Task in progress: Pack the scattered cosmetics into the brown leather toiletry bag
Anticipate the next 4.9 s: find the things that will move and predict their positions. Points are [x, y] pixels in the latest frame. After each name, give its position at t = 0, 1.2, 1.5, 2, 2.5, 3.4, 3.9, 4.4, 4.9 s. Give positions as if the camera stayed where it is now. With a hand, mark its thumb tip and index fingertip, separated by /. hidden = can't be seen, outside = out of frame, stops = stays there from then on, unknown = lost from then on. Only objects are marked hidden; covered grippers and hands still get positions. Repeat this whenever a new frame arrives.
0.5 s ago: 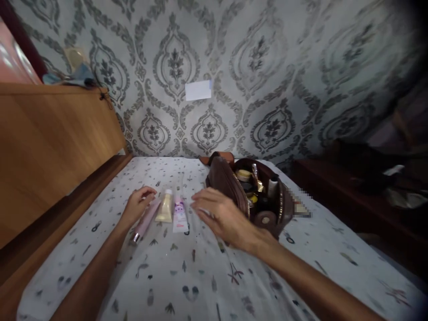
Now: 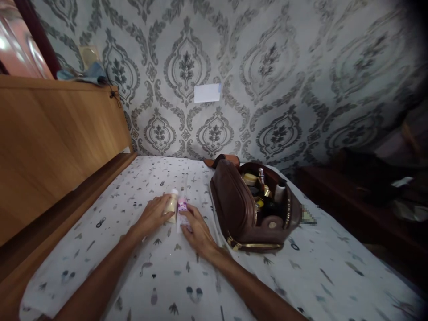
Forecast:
pink tube with silver cap: [152, 223] [152, 223] [152, 223] [152, 223] [151, 224] [149, 225] [178, 219] [252, 231] [389, 211]
small pink and white printed tube: [183, 212] [186, 217] [186, 219] [192, 221] [199, 214] [192, 211] [213, 222] stops
pale yellow tube with white cap: [171, 205] [194, 205] [194, 205] [194, 205] [194, 205] [194, 205] [194, 205] hidden hidden
left hand: [173, 211]/[173, 197] [184, 222]/[183, 203] [191, 218]/[188, 207] [189, 221]/[188, 205] [187, 215]/[187, 205] [160, 214]/[155, 198] [179, 203]/[171, 189] [220, 189]/[214, 182] [234, 193]/[255, 191]
right hand: [185, 226]/[178, 212] [193, 219]/[189, 209] [193, 208]/[192, 202] [195, 209]/[195, 204] [201, 205]/[203, 200] [197, 208]/[197, 206] [186, 224]/[183, 217] [258, 250]/[239, 212] [375, 209]/[328, 199]

